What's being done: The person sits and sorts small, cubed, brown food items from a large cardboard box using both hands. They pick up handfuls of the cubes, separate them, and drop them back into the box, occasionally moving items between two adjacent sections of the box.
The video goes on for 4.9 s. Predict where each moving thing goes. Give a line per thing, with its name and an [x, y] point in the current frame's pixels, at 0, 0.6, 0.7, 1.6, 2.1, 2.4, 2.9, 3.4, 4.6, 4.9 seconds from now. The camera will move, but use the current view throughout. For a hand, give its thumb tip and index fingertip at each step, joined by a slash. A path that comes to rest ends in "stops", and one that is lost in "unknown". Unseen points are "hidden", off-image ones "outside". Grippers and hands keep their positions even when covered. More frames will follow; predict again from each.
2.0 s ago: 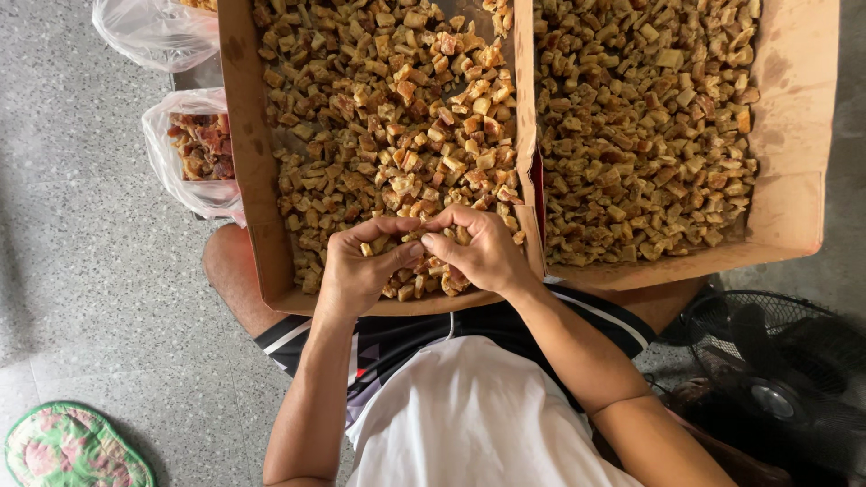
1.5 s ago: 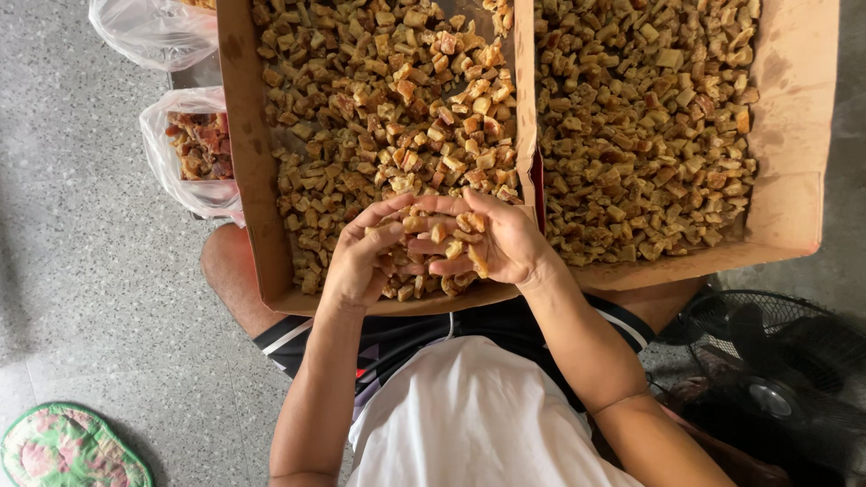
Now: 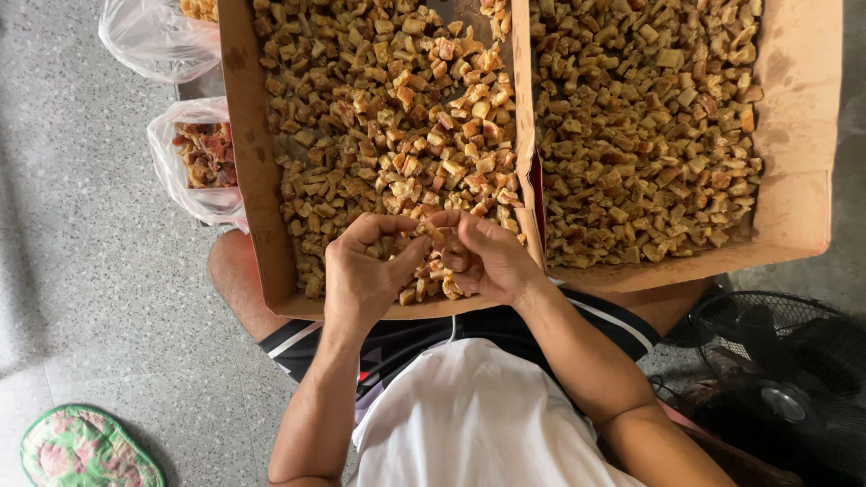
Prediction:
handful of brown food cubes: [436, 235] [430, 227] [435, 233] [641, 156] hidden hidden hidden hidden hidden hidden
clump of brown food cubes: hidden hidden hidden [443, 259] [443, 235] [445, 240] [436, 242] [441, 237] [472, 210] [613, 142]
left hand: [424, 241]/[412, 229] [400, 230]/[402, 222] [415, 245]/[416, 226] [482, 300]/[475, 264] [418, 246]/[419, 221] [422, 253]/[423, 226] [414, 247]/[415, 218] [413, 246]/[409, 220] [431, 240]/[427, 227] [447, 286]/[428, 203]
right hand: [469, 219]/[432, 222] [466, 203]/[444, 221] [453, 203]/[432, 216] [668, 141]/[656, 131] [515, 230]/[501, 210] [474, 243]/[457, 216] [482, 226]/[447, 230] [477, 224]/[451, 226] [482, 214]/[470, 199] [596, 151]/[628, 110]

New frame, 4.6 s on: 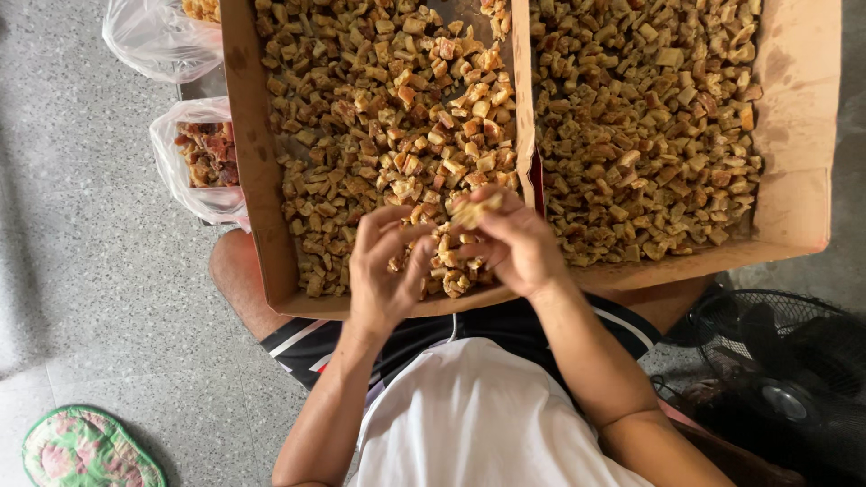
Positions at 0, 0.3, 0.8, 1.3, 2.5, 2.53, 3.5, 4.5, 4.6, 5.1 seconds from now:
clump of brown food cubes: [475, 211] [618, 144] hidden hidden hidden hidden hidden hidden hidden hidden
handful of brown food cubes: hidden hidden [423, 231] [427, 216] [446, 221] [446, 220] [441, 228] [441, 224] [444, 224] [454, 223]
left hand: [434, 241]/[430, 228] [449, 287]/[432, 204] [424, 231]/[393, 200] [366, 196]/[392, 190] [360, 220]/[379, 218] [361, 217]/[380, 218] [363, 215]/[404, 209] [364, 211]/[397, 201] [360, 223]/[375, 211] [422, 237]/[419, 218]
right hand: [486, 215]/[474, 200] [601, 152]/[633, 112] [427, 266]/[440, 199] [465, 197]/[439, 179] [501, 177]/[447, 175] [500, 177]/[446, 176] [481, 184]/[431, 189] [488, 181]/[437, 188] [488, 186]/[439, 184] [488, 200]/[436, 185]

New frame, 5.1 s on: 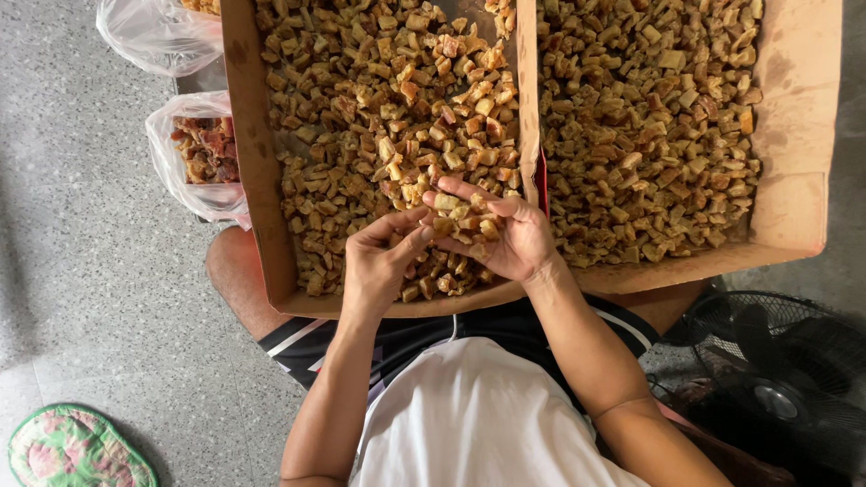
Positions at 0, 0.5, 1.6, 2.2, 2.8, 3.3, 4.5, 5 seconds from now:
handful of brown food cubes: [460, 219] [471, 222] [467, 225] [474, 219] [460, 227] [458, 232] [455, 255] [472, 248]
left hand: [428, 232]/[425, 213] [454, 250]/[447, 229] [395, 222]/[402, 226] [372, 217]/[398, 228] [393, 222]/[406, 216] [449, 254]/[454, 238] [432, 248]/[439, 238] [467, 268]/[474, 237]
right hand: [495, 197]/[442, 181] [509, 175]/[447, 174] [514, 173]/[443, 180] [514, 206]/[454, 170] [491, 190]/[453, 185] [484, 202]/[449, 190] [464, 233]/[445, 238] [487, 207]/[471, 222]

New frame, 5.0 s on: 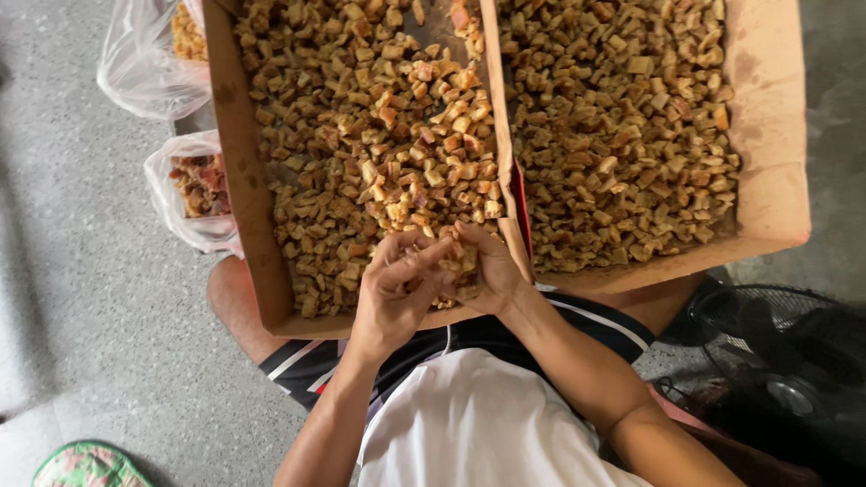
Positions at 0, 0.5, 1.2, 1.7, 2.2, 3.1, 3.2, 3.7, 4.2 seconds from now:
handful of brown food cubes: [449, 260] [610, 157] hidden hidden hidden hidden hidden hidden hidden
handful of brown food cubes: hidden hidden hidden [392, 255] [393, 271] [436, 236] [436, 239] [425, 250] [437, 244]
left hand: [444, 280]/[448, 249] [394, 249]/[394, 228] [390, 254]/[359, 226] [381, 255]/[368, 234] [384, 269]/[384, 254] [356, 235]/[391, 213] [358, 238]/[389, 211] [375, 241]/[392, 227] [370, 254]/[376, 221]
right hand: [463, 220]/[448, 235] [635, 129]/[623, 129] [416, 189]/[431, 136] [404, 274]/[395, 211] [400, 288]/[396, 257] [474, 207]/[440, 200] [468, 211]/[437, 204] [424, 262]/[422, 250] [480, 200]/[428, 206]

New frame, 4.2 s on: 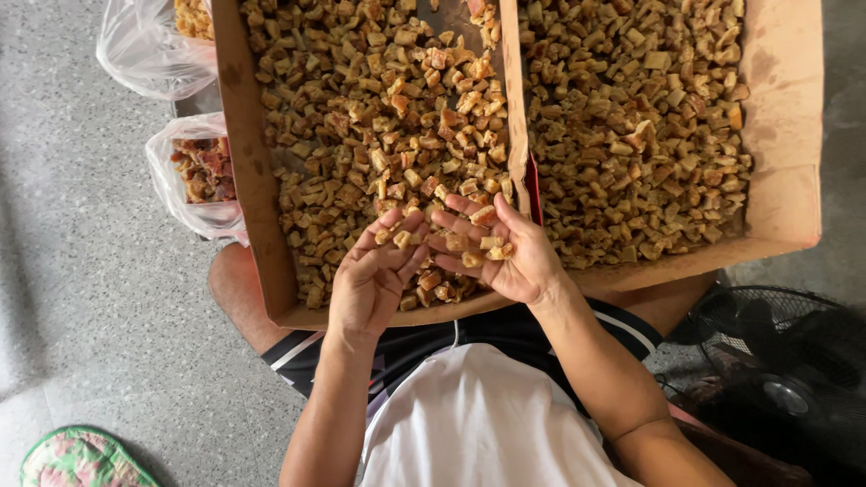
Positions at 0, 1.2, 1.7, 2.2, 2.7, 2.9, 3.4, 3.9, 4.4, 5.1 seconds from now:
handful of brown food cubes: [457, 238] [444, 251] [455, 254] [462, 243] [463, 254] [449, 252] [458, 256] [451, 269] [442, 281] [618, 153]
left hand: [389, 246]/[395, 213] [415, 253]/[439, 228] [437, 261]/[445, 252] [387, 228]/[432, 220] [389, 240]/[433, 203] [391, 251]/[428, 204] [416, 250]/[437, 235] [439, 270]/[444, 255] [445, 288]/[460, 257] [418, 261]/[393, 234]
right hand: [503, 194]/[449, 199] [476, 250]/[459, 236] [448, 265]/[452, 246] [492, 230]/[483, 217] [498, 242]/[491, 242] [463, 269]/[463, 250] [478, 259]/[466, 253] [460, 283]/[460, 254] [468, 225]/[449, 240] [470, 275]/[478, 215]

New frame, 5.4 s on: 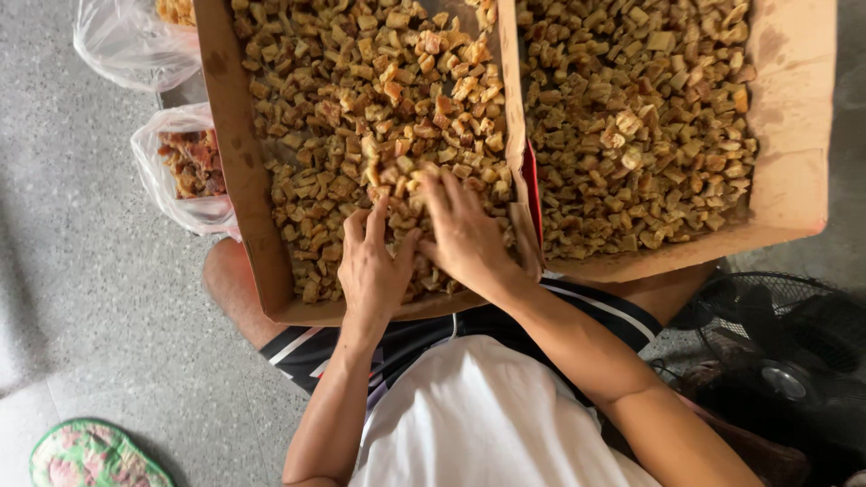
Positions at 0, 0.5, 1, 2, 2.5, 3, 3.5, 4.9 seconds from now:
handful of brown food cubes: hidden [385, 232] [395, 237] [413, 236] [417, 236] [429, 239] [428, 244] [436, 253]
left hand: [412, 233]/[380, 197] [352, 214]/[370, 198] [332, 223]/[369, 189] [358, 232]/[395, 179] [382, 243]/[413, 193] [424, 250]/[428, 226] [434, 265]/[419, 215] [432, 271]/[430, 235]
right hand: [442, 234]/[422, 178] [414, 274]/[425, 201] [418, 258]/[417, 238] [483, 216]/[471, 220] [415, 259]/[416, 237] [441, 261]/[439, 235] [449, 254]/[440, 231] [445, 272]/[442, 239]

